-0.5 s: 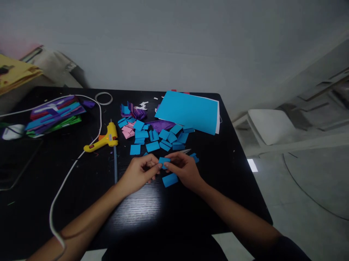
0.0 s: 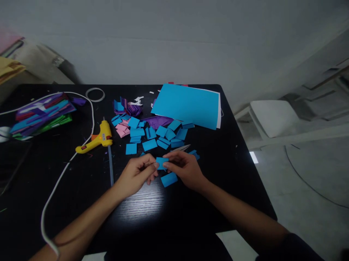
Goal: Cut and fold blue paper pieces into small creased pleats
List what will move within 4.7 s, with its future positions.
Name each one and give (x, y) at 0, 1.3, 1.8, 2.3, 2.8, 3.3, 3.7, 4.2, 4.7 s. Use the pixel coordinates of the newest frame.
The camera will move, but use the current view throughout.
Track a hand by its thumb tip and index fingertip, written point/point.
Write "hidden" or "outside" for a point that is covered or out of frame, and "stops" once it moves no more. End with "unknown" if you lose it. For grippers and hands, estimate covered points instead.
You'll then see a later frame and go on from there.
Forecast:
left hand: (160, 165)/(156, 171) (161, 165)/(159, 165) (161, 165)/(159, 166) (161, 164)/(158, 166) (161, 164)/(158, 166) (161, 165)/(160, 168) (160, 166)/(156, 172) (159, 165)/(155, 172) (162, 170)/(156, 180)
right hand: (162, 165)/(163, 158) (165, 160)/(165, 158) (164, 163)/(165, 158) (162, 166)/(165, 159) (162, 166)/(165, 160) (161, 168)/(162, 168) (161, 167)/(166, 170) (161, 166)/(165, 169) (162, 168)/(167, 174)

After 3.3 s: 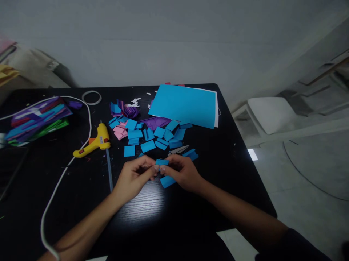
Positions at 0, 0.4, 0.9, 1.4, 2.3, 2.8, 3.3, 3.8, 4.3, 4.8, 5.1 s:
small folded blue paper piece: (162, 163) (161, 165) (160, 164) (162, 170) (159, 165) (158, 167) (156, 161) (159, 161) (156, 159) (150, 154) (149, 152)
left hand: (159, 166)/(158, 169) (159, 167)/(155, 173) (158, 166)/(154, 174) (161, 171)/(155, 182) (157, 166)/(154, 176) (159, 171)/(151, 180) (156, 165)/(153, 173) (158, 167)/(155, 175) (157, 165)/(153, 173) (152, 160)/(150, 168) (151, 158)/(149, 166)
right hand: (160, 169)/(161, 169) (159, 168)/(165, 171) (160, 168)/(164, 170) (161, 170)/(166, 175) (163, 168)/(166, 172) (162, 166)/(164, 169) (162, 164)/(164, 168) (158, 176)/(163, 169) (159, 170)/(164, 170) (161, 168)/(164, 168) (164, 166)/(167, 166)

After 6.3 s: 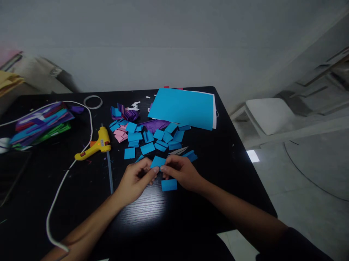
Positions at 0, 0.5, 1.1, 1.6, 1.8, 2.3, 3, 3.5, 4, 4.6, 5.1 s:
small folded blue paper piece: (158, 163) (146, 153) (149, 154) (147, 153) (146, 153) (140, 152) (141, 152) (142, 154) (144, 155) (147, 172) (125, 153)
small folded blue paper piece: (169, 185) (169, 185) (169, 185) (169, 185) (169, 189) (163, 191) stops
left hand: (158, 168)/(155, 175) (148, 158)/(146, 168) (152, 158)/(151, 165) (151, 158)/(149, 163) (148, 159)/(148, 163) (144, 157)/(144, 161) (142, 155)/(137, 165) (142, 158)/(133, 166) (143, 159)/(134, 167) (151, 176)/(137, 183) (132, 154)/(122, 156)
right hand: (159, 168)/(164, 170) (163, 162)/(165, 167) (161, 164)/(162, 167) (162, 167)/(162, 163) (161, 180)/(155, 163) (169, 164)/(165, 164) (181, 144)/(165, 150) (203, 147)/(173, 178) (203, 163)/(173, 189) (189, 200)/(172, 196) (175, 191)/(168, 199)

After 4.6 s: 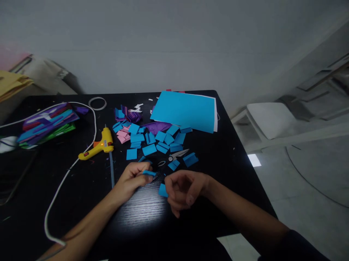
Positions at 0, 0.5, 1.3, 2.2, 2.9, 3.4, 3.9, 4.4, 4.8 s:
small folded blue paper piece: (149, 173) (128, 154) hidden (124, 135) stops
small folded blue paper piece: (163, 191) (163, 191) (163, 191) (163, 191) (157, 172) (163, 172) (157, 163) (163, 161) (169, 158)
left hand: (152, 177)/(138, 184) (135, 155)/(124, 157) (129, 148)/(116, 127) (151, 171)/(153, 170) (157, 174)/(162, 171) (153, 178)/(164, 166) (154, 171)/(159, 160) (146, 159)/(150, 155) (145, 157)/(149, 149)
right hand: (190, 202)/(173, 197) (176, 192)/(169, 200) (173, 177)/(163, 182) (179, 153)/(187, 163) (180, 150)/(188, 163) (164, 174)/(159, 163) (163, 173)/(162, 166) (164, 167)/(165, 160) (167, 164)/(167, 154)

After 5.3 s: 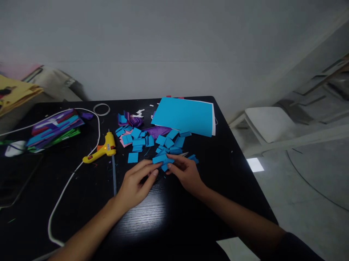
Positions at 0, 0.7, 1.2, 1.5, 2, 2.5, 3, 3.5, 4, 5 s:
small folded blue paper piece: (167, 165) (164, 170) (158, 173) (157, 171) (159, 176) (164, 171) (167, 165) (165, 167) (165, 167) (162, 176)
small folded blue paper piece: (160, 159) (161, 158) (158, 166) (157, 167) (159, 170) (164, 167) (167, 161) (165, 163) (165, 163) (162, 168)
small folded blue paper piece: (146, 166) (146, 166) (146, 166) (146, 166) (146, 166) (146, 166) (146, 166) (147, 174) (145, 158) (157, 171)
black-handled scissors: (181, 155) (181, 155) (181, 155) (181, 155) (181, 155) (181, 155) (181, 155) (158, 177) (173, 158) (173, 158)
left hand: (155, 173)/(164, 164) (155, 172)/(163, 164) (156, 167)/(150, 156) (155, 165)/(152, 157) (156, 170)/(156, 168) (148, 163)/(150, 162) (143, 162)/(147, 159) (143, 167)/(144, 170) (141, 162)/(145, 156) (150, 169)/(150, 169)
right hand: (166, 165)/(165, 156) (166, 168)/(169, 162) (163, 172)/(167, 164) (164, 169)/(162, 167) (163, 172)/(163, 169) (166, 168)/(168, 165) (169, 161)/(171, 160) (167, 164)/(169, 162) (168, 165)/(169, 162) (165, 169)/(163, 169)

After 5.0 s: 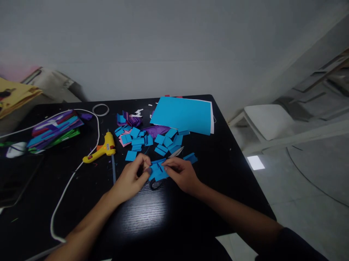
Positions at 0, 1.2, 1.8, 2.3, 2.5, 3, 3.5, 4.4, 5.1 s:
small folded blue paper piece: (155, 170) (160, 163) (159, 164) (159, 162) (158, 162) (157, 164) (156, 166) (159, 170) (161, 171)
left hand: (149, 168)/(149, 168) (152, 167)/(154, 165) (154, 168)/(154, 162) (155, 167)/(149, 162) (156, 167)/(148, 161) (154, 166)/(150, 167) (156, 167)/(149, 168) (159, 172)/(158, 172) (157, 172)/(160, 170)
right hand: (164, 168)/(162, 168) (168, 166)/(162, 168) (163, 169)/(163, 168) (166, 167)/(168, 165) (166, 166)/(167, 156) (164, 165)/(162, 165) (162, 169)/(161, 166) (162, 173)/(162, 169) (164, 171)/(164, 168)

